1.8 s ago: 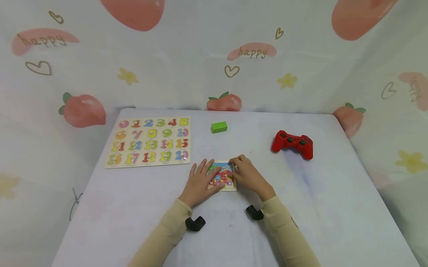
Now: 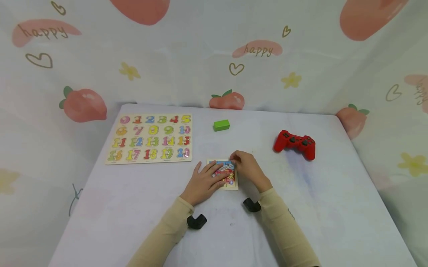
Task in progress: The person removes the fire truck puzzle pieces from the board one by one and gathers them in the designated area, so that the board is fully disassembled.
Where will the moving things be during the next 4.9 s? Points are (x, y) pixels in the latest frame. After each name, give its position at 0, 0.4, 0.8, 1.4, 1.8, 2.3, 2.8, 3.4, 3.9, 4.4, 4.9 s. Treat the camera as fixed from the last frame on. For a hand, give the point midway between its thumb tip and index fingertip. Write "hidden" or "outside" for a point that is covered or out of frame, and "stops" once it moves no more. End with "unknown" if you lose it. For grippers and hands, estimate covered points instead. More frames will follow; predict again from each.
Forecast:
blue puzzle piece with ladder: (230, 164) (232, 163) (259, 161) (274, 164) stops
right hand: (230, 161) (234, 159) (261, 158) (276, 161) (275, 160) (268, 159) (231, 174) stops

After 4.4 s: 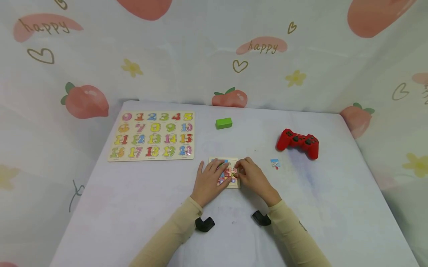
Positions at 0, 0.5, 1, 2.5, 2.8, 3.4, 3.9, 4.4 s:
red and yellow puzzle piece with truck rear: (232, 173) (232, 173) (231, 173) (278, 173) stops
right hand: (234, 172) (234, 170) (234, 169) (283, 171) (282, 171) (280, 172) (281, 172) (272, 171)

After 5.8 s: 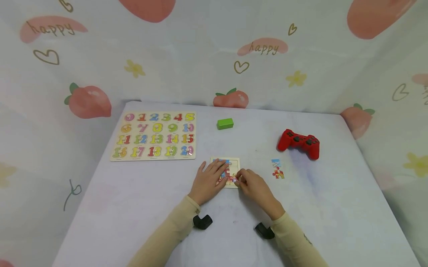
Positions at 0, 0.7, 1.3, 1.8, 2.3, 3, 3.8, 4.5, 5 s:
yellow corner puzzle piece with wheel: (234, 181) (235, 180) (276, 179) (284, 187) stops
left hand: (227, 172) (226, 172) (225, 171) (225, 170) (224, 169) (224, 170) (219, 167) stops
right hand: (234, 182) (238, 179) (280, 179) (289, 186) (286, 188) (286, 189) (256, 171) (227, 166) (227, 165)

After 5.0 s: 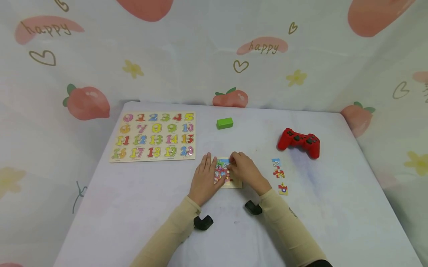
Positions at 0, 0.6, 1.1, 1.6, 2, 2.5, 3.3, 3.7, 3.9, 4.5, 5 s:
blue and green puzzle piece with sky and tree: (225, 162) (224, 162) (224, 162) (225, 162) (232, 161) (270, 175) (264, 163) stops
right hand: (227, 165) (227, 161) (227, 159) (227, 159) (236, 159) (274, 172) (269, 162) (266, 159) (266, 159) (259, 154) (226, 171)

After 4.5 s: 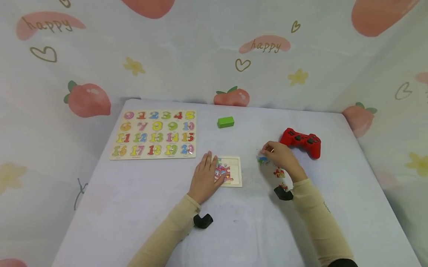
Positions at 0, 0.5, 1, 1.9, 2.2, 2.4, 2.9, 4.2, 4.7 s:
red puzzle piece with blue truck window: (225, 171) (225, 171) (224, 173) (224, 172) (224, 172) (224, 171) (245, 164) (265, 173) hidden
right hand: (260, 154) (227, 170) (225, 171) (228, 167) (229, 168) (229, 168) (250, 161) (268, 169) (252, 169)

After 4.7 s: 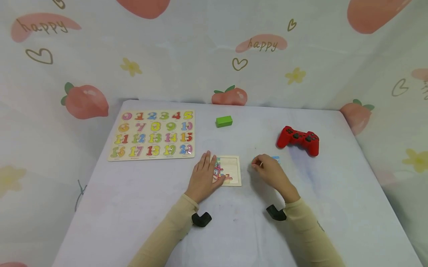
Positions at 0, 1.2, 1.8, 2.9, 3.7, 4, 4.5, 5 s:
red and yellow edge puzzle piece with wheel: (226, 179) (225, 179) (231, 175) (267, 186) stops
right hand: (251, 167) (225, 179) (236, 173) (270, 184) (260, 177) (230, 167) (218, 166) (217, 166)

